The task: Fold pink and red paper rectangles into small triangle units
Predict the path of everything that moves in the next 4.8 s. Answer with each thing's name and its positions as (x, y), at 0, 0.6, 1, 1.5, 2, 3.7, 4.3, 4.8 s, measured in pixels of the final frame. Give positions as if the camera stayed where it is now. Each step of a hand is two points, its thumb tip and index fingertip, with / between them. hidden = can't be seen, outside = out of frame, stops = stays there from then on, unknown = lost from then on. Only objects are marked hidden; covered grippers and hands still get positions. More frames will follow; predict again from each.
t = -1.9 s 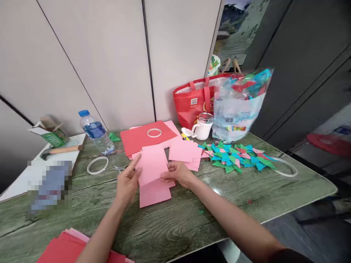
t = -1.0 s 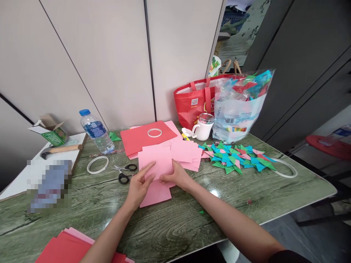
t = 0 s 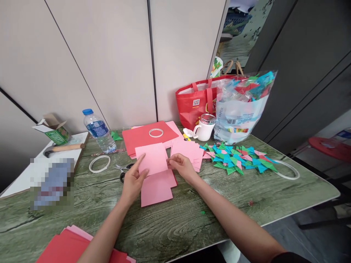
pink paper sheet: (151, 159) (180, 152) stops
pink paper sheet: (156, 186) (156, 186) (153, 177) (153, 174) (154, 171) (161, 176) stops
left hand: (149, 169)/(143, 155) (147, 170)/(144, 157) (143, 170)/(141, 158) (142, 170)/(142, 159) (143, 171)/(146, 163) (153, 172)/(150, 159) stops
right hand: (169, 161)/(171, 161) (181, 155)/(182, 145) (167, 211)/(154, 188) (159, 191)/(159, 193) (160, 185)/(158, 185) (167, 165)/(164, 160) stops

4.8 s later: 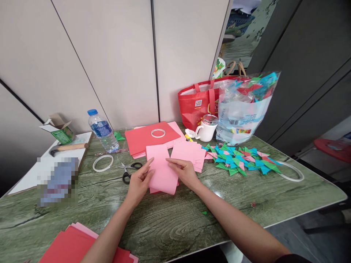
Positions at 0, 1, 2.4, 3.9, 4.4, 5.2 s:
pink paper sheet: (163, 175) (164, 176) (165, 175) (165, 175) (162, 169) (163, 167)
left hand: (155, 172)/(152, 159) (156, 172)/(153, 160) (154, 172)/(154, 161) (156, 173)/(154, 161) (162, 174)/(163, 171) (159, 173)/(161, 171)
right hand: (169, 164)/(166, 160) (171, 163)/(167, 160) (169, 165)/(167, 160) (170, 164)/(168, 163) (173, 160)/(172, 158) (174, 159)/(173, 157)

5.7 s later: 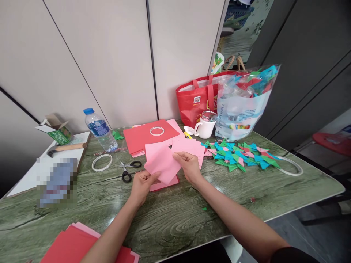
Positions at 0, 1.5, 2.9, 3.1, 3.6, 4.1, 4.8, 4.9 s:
pink paper sheet: (163, 165) (165, 165) (166, 162) (166, 163) (166, 161) (165, 162) (169, 194) (168, 196)
left hand: (161, 174)/(162, 173) (152, 168)/(151, 170) (165, 174)/(164, 182) (166, 175)/(166, 182) (168, 177)/(168, 184) (160, 171)/(159, 181) (163, 179)/(152, 188) (164, 181)/(153, 189)
right hand: (174, 156)/(173, 154) (174, 155)/(173, 154) (176, 154)/(175, 152) (176, 154)/(175, 153) (177, 154)/(177, 152) (176, 154)/(175, 153) (166, 174)/(164, 173) (165, 178)/(164, 179)

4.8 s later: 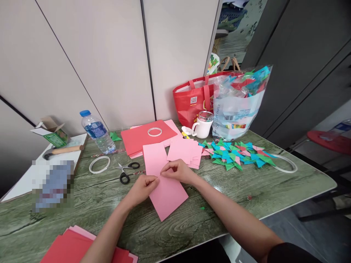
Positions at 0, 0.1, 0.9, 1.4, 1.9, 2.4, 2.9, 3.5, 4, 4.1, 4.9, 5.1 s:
pink paper sheet: (167, 194) (166, 197) (164, 189) (167, 174) (181, 151) (181, 151) (181, 151) (181, 151) (186, 149) stops
pink paper sheet: (156, 158) (156, 158) (156, 158) (156, 158) (156, 158) (157, 163) (157, 164) (158, 166) (158, 166) (158, 166) (157, 164) (157, 164)
left hand: (161, 180)/(150, 189) (162, 182)/(151, 190) (157, 176)/(155, 186) (153, 174)/(154, 181) (163, 193)/(163, 175) (158, 182)/(163, 182) (153, 171)/(156, 172) (159, 180)/(158, 177) (162, 191)/(162, 179) (162, 191)/(162, 179) (157, 180)/(160, 183) (158, 181)/(160, 185)
right hand: (163, 174)/(162, 174) (163, 179)/(162, 179) (166, 174)/(166, 174) (168, 163)/(177, 167) (191, 145)/(195, 136) (165, 177)/(161, 175) (165, 174)/(164, 177) (165, 174)/(162, 171) (175, 161)/(171, 158) (175, 160)/(171, 159) (165, 179)/(164, 179) (166, 181)/(166, 180)

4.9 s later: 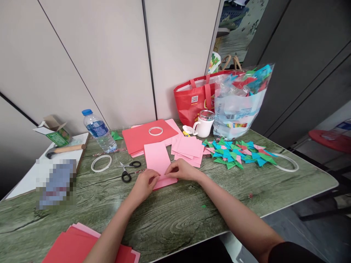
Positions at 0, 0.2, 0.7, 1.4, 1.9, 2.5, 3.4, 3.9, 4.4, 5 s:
pink paper sheet: (159, 161) (158, 162) (159, 162) (157, 159) (153, 162) (162, 173) (161, 175) (162, 174) (163, 176) (163, 177)
left hand: (159, 178)/(162, 181) (159, 179)/(161, 183) (161, 185)/(160, 177) (157, 173)/(158, 176) (142, 160)/(143, 158) (152, 165)/(156, 159) (153, 167)/(152, 160) (153, 168)/(153, 159) unknown
right hand: (167, 177)/(166, 177) (167, 179)/(167, 179) (168, 178)/(167, 173) (165, 173)/(163, 167) (166, 175)/(162, 174) (167, 164)/(166, 162) (166, 166)/(163, 162) (166, 166)/(164, 161) (166, 166)/(164, 162) (166, 166)/(163, 165)

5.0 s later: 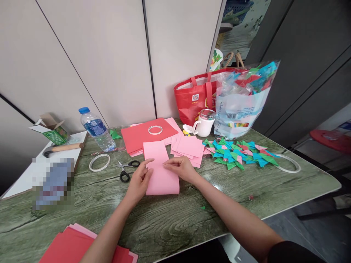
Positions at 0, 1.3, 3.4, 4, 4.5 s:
pink paper sheet: (162, 178) (161, 167) (161, 165) (163, 161) (157, 161)
left hand: (155, 170)/(154, 161) (158, 172)/(159, 168) (161, 172)/(165, 178) (164, 175)/(163, 184) (148, 166)/(150, 172)
right hand: (165, 167)/(162, 166) (171, 156)/(171, 155) (172, 156)/(171, 155) (174, 154)/(173, 152) (169, 159)/(169, 158)

